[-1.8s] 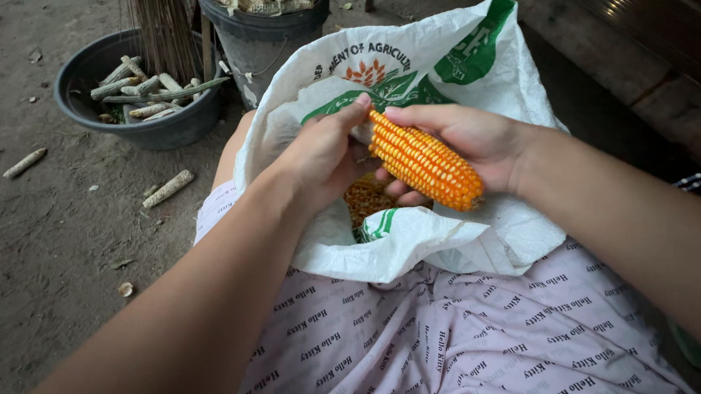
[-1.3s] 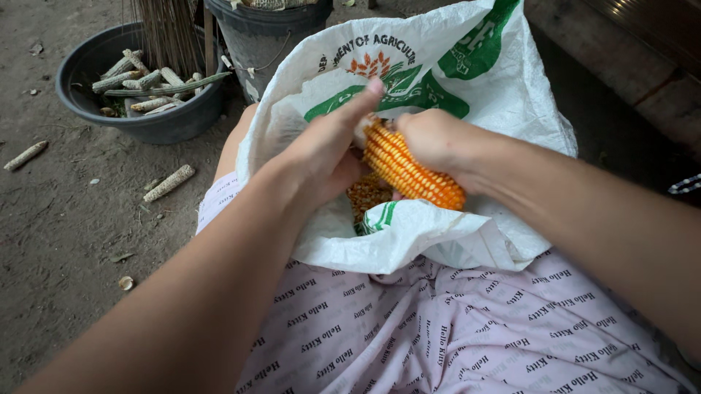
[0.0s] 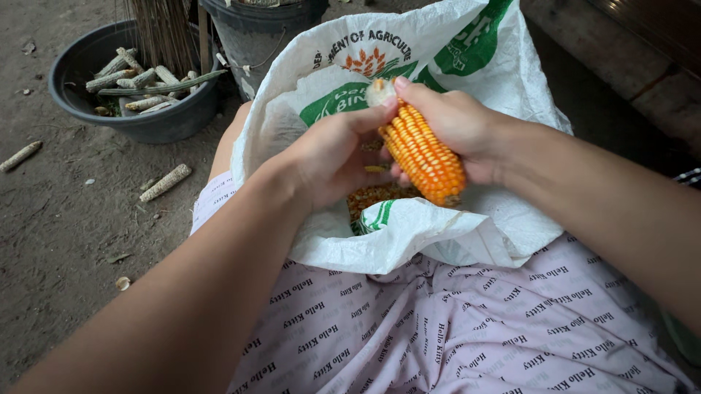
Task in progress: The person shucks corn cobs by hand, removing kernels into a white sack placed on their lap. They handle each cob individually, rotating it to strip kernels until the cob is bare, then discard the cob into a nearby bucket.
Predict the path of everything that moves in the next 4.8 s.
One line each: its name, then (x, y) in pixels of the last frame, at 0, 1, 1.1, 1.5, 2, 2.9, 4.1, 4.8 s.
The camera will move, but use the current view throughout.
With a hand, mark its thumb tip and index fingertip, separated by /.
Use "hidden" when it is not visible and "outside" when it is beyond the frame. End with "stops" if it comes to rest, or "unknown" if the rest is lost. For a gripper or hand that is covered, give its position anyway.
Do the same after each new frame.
orange corn cob: (417, 146) (409, 134) (412, 145) (410, 127) (410, 142) (414, 145) (412, 150) (410, 152)
left hand: (390, 99)/(408, 125) (363, 86)/(388, 125) (380, 89)/(396, 128) (370, 107)/(386, 111) (380, 105)/(396, 124) (375, 89)/(404, 122) (383, 122)/(404, 127) (399, 121)/(406, 141)
right hand: (405, 82)/(384, 122) (400, 83)/(374, 122) (401, 80)/(376, 123) (407, 73)/(373, 112) (398, 92)/(373, 131) (393, 90)/(376, 120) (404, 108)/(382, 127) (408, 114)/(380, 134)

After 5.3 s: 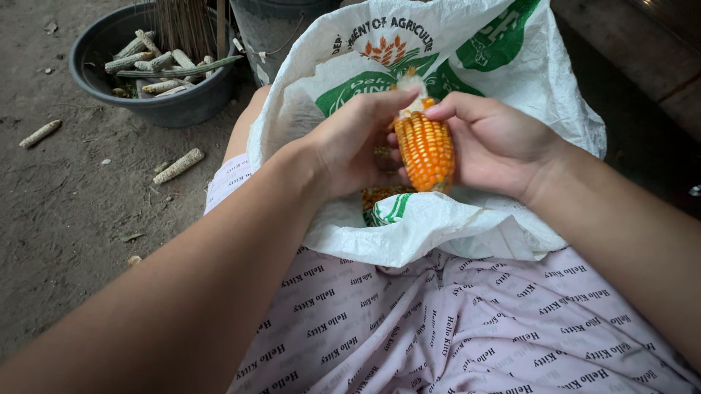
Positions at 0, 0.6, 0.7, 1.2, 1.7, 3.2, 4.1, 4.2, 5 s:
orange corn cob: (422, 139) (417, 137) (419, 138) (420, 140) (431, 144) (437, 137) (425, 142) (420, 140) (431, 135)
left hand: (415, 100)/(412, 126) (421, 100)/(421, 123) (411, 101)/(423, 117) (420, 112)/(417, 131) (433, 122)/(432, 128) (418, 115)/(432, 120) (435, 124)/(437, 129) (437, 127)/(442, 124) (425, 119)/(446, 115)
right hand: (431, 109)/(391, 118) (437, 102)/(389, 114) (428, 98)/(389, 111) (437, 101)/(386, 124) (433, 89)/(393, 117) (435, 107)/(403, 111) (441, 102)/(387, 130) (437, 112)/(387, 119) (432, 112)/(388, 120)

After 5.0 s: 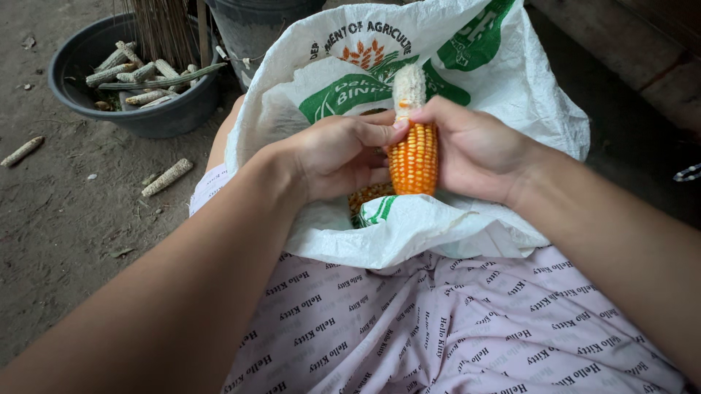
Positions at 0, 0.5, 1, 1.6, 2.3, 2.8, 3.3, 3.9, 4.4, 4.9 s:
orange corn cob: (412, 137) (413, 134) (402, 145) (411, 140) (431, 142) (418, 141) (409, 138) (404, 135) (405, 137) (408, 142)
left hand: (405, 122)/(426, 116) (384, 139)/(411, 122) (417, 131)/(417, 140) (396, 124)/(412, 130) (418, 134)/(424, 138) (400, 122)/(405, 130) (391, 111)/(400, 127) (386, 105)/(398, 131) (385, 110)/(402, 132) (383, 105)/(402, 131)
right hand: (410, 114)/(368, 124) (420, 113)/(374, 119) (412, 115)/(365, 128) (420, 88)/(367, 128) (398, 107)/(393, 125) (397, 110)/(381, 124) (405, 106)/(378, 122) (399, 108)/(373, 116) (401, 112)/(372, 115) (393, 126)/(373, 126)

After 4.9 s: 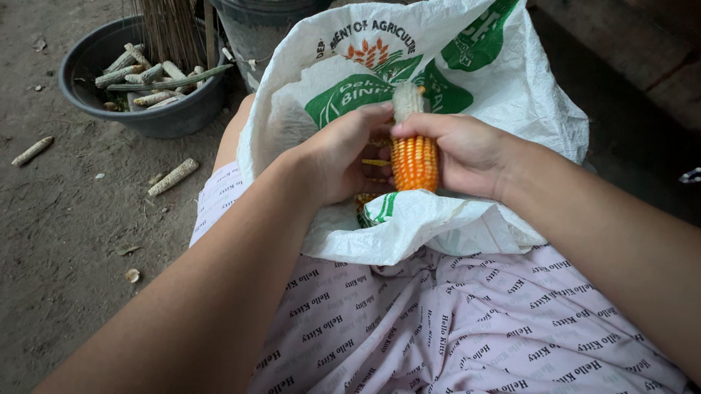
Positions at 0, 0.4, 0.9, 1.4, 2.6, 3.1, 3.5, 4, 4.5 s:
left hand: (388, 106)/(407, 132) (386, 109)/(401, 134) (391, 109)/(400, 143) (388, 109)/(398, 138) (384, 110)/(405, 136) (380, 108)/(406, 135) (385, 109)/(400, 143) stops
right hand: (399, 128)/(378, 128) (399, 117)/(373, 136) (399, 138)/(381, 146) (397, 144)/(374, 144) (395, 141)/(377, 137) (391, 151)/(376, 149) (396, 134)/(379, 145) (399, 131)/(381, 140) (397, 143)/(387, 151)

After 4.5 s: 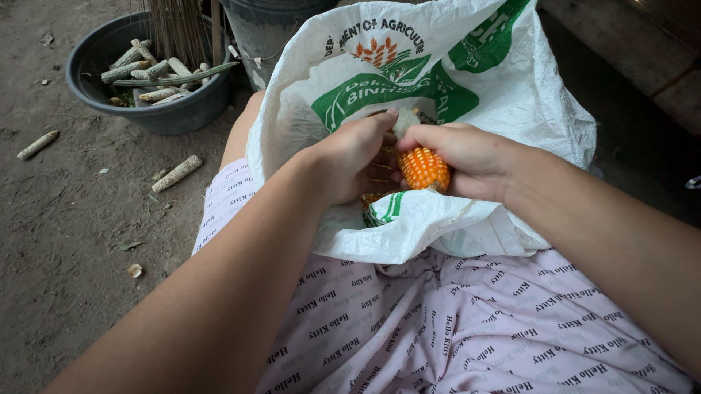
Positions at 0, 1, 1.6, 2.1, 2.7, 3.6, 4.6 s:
orange corn cob: (418, 154) (410, 150) (410, 139) (420, 142) (410, 139) stops
left hand: (394, 110)/(409, 146) (391, 109)/(410, 140) (389, 108)/(406, 138) (396, 107)/(411, 143) (389, 107)/(413, 134) (392, 105)/(416, 135) (388, 104)/(410, 130)
right hand: (403, 143)/(393, 151) (400, 154)/(379, 145) (410, 115)/(379, 127) (400, 130)/(384, 133) (405, 113)/(380, 123) (394, 133)/(375, 132) (398, 119)/(375, 129)

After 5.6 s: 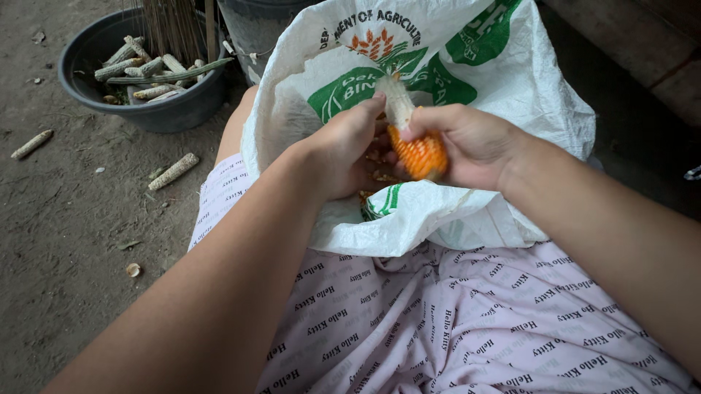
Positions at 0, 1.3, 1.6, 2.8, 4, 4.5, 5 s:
left hand: (380, 92)/(413, 128) (382, 95)/(404, 135) (383, 96)/(408, 128) (385, 95)/(408, 132) (385, 86)/(416, 130) (391, 83)/(414, 132) (393, 85)/(416, 134)
right hand: (407, 131)/(382, 128) (400, 123)/(388, 133) (405, 137)/(383, 121) (411, 130)/(384, 119) (416, 118)/(392, 105) (404, 91)/(383, 112) (410, 104)/(392, 112)

